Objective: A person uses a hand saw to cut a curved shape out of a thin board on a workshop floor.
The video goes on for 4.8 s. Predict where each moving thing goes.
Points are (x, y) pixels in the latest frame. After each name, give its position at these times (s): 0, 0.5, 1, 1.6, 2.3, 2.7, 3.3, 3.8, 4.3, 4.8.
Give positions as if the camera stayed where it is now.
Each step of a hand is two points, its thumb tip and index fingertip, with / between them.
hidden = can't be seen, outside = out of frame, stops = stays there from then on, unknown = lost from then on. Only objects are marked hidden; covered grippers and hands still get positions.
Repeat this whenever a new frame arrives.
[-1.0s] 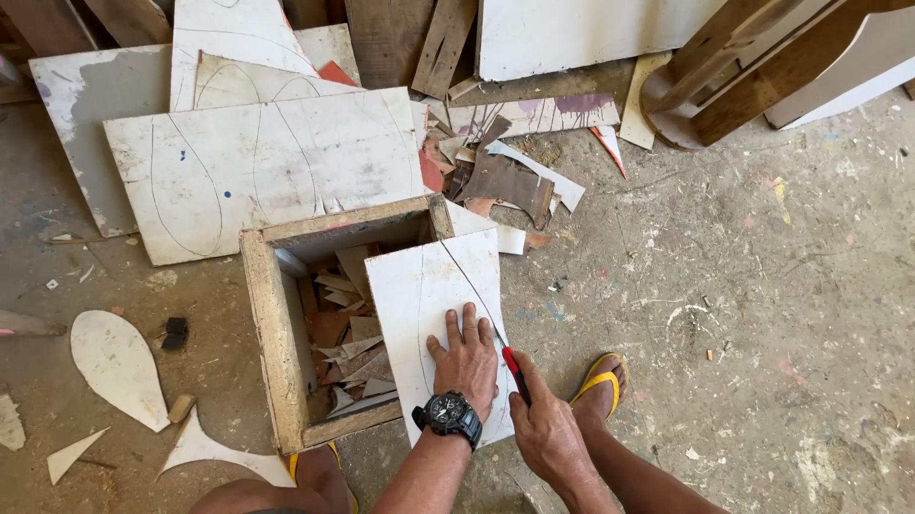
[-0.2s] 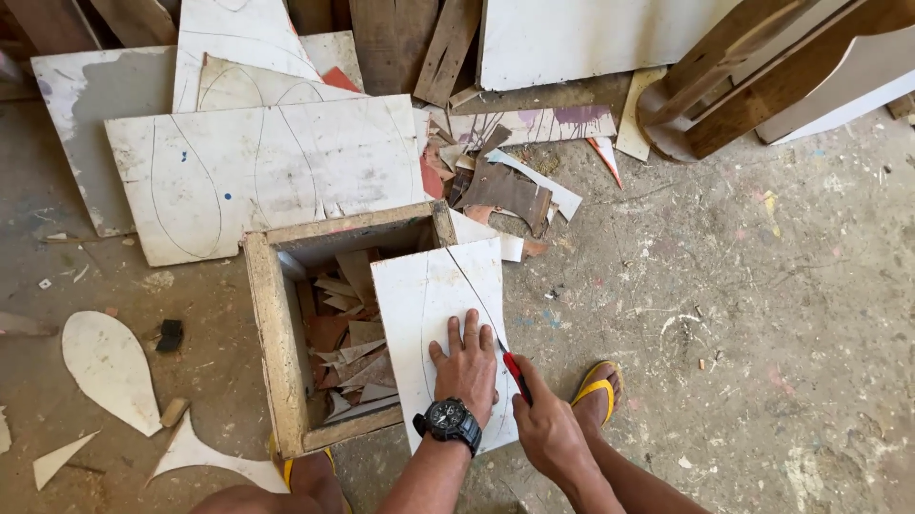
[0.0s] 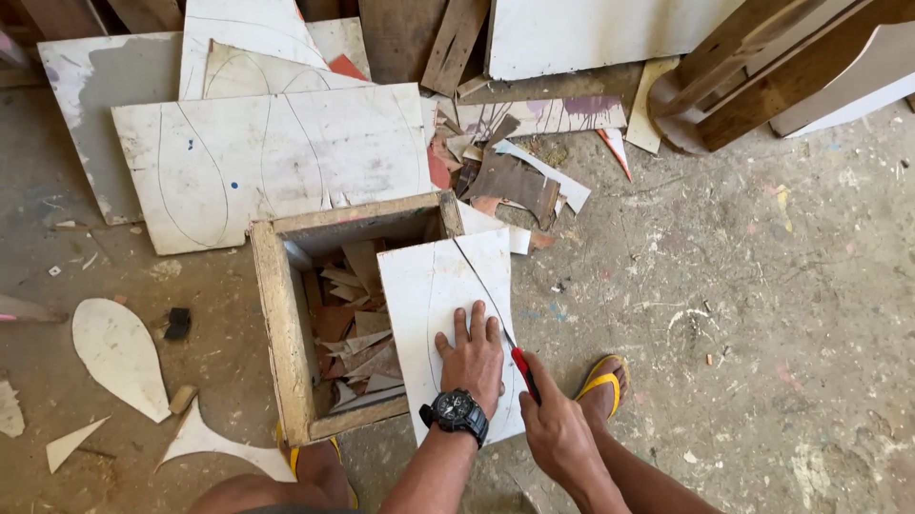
red-handled hand saw: (519, 360) (535, 388) (515, 357) (545, 407) (518, 362) (552, 424) (529, 388) (521, 372) stops
left hand: (495, 391)/(493, 314) (499, 391)/(493, 316) (489, 368)/(487, 310) (481, 373)/(491, 313) (498, 389)/(491, 313) (494, 390)/(491, 313) (488, 381)/(490, 314) (497, 378)/(486, 308) (477, 379)/(494, 317) (485, 383)/(501, 322)
right hand: (526, 393)/(521, 351) (545, 429)/(543, 385) (522, 393)/(517, 348) (563, 470)/(558, 409) (524, 396)/(519, 353) (570, 490)/(568, 432) (536, 431)/(535, 384) (527, 412)/(528, 364) (529, 417)/(531, 372) (525, 409)/(526, 365)

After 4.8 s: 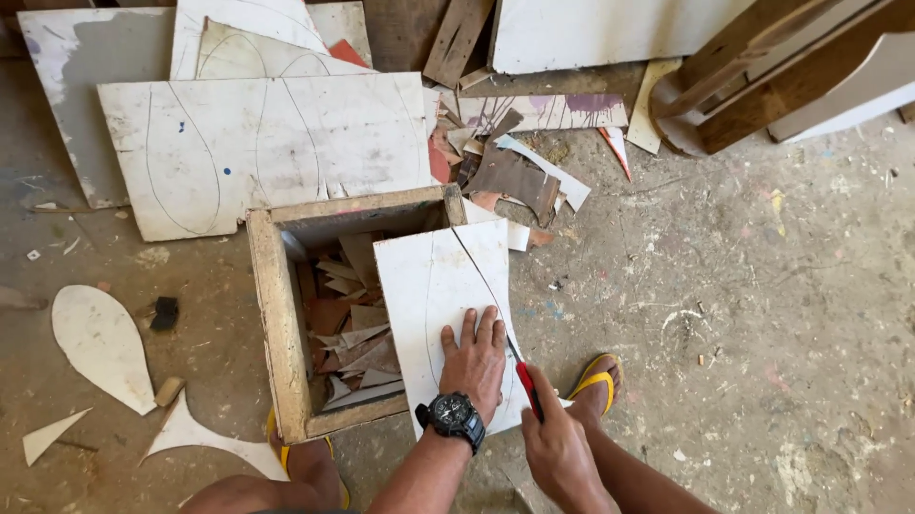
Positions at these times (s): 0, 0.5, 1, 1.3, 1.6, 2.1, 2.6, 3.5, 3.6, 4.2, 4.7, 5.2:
red-handled hand saw: (523, 373) (512, 354) (534, 382) (536, 387) (520, 362) (511, 351) (514, 355) (519, 367) (519, 364) (511, 350) (531, 397) (513, 357)
thin white board with a curved cut: (450, 318) (436, 315) (441, 309) (443, 311) (442, 310) (428, 307) (438, 306) stops
left hand: (484, 381)/(502, 319) (481, 356)/(496, 313) (492, 384)/(496, 308) (491, 383)/(497, 308) (489, 381)/(495, 308) (473, 368)/(489, 307) (472, 354)/(493, 308) (472, 356)/(499, 310) (473, 355)/(497, 311) (488, 351)/(495, 315) (463, 350)/(493, 305) (484, 387)/(494, 305)
right hand: (527, 408)/(528, 364) (518, 391)/(517, 345) (545, 432)/(545, 381) (544, 431)/(541, 388) (529, 398)/(525, 353) (518, 388)/(515, 342) (522, 393)/(520, 348) (523, 408)/(528, 362) (524, 402)/(529, 361) (516, 381)/(512, 345) (538, 445)/(540, 397) (518, 390)/(517, 351)

